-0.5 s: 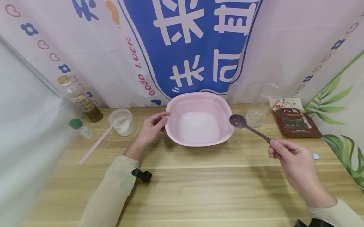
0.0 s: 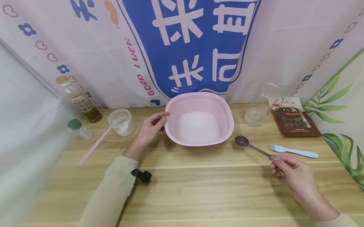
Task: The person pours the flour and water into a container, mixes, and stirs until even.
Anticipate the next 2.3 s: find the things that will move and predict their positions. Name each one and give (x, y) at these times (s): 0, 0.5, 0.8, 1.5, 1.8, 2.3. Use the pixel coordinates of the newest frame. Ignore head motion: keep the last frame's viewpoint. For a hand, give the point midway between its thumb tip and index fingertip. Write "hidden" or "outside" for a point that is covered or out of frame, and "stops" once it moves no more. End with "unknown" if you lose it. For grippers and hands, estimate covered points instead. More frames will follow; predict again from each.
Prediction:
dark brown long-handled spoon: (255, 149) (250, 150) stops
right hand: (264, 157) (259, 161) (258, 162) (256, 162) (255, 162) (257, 152)

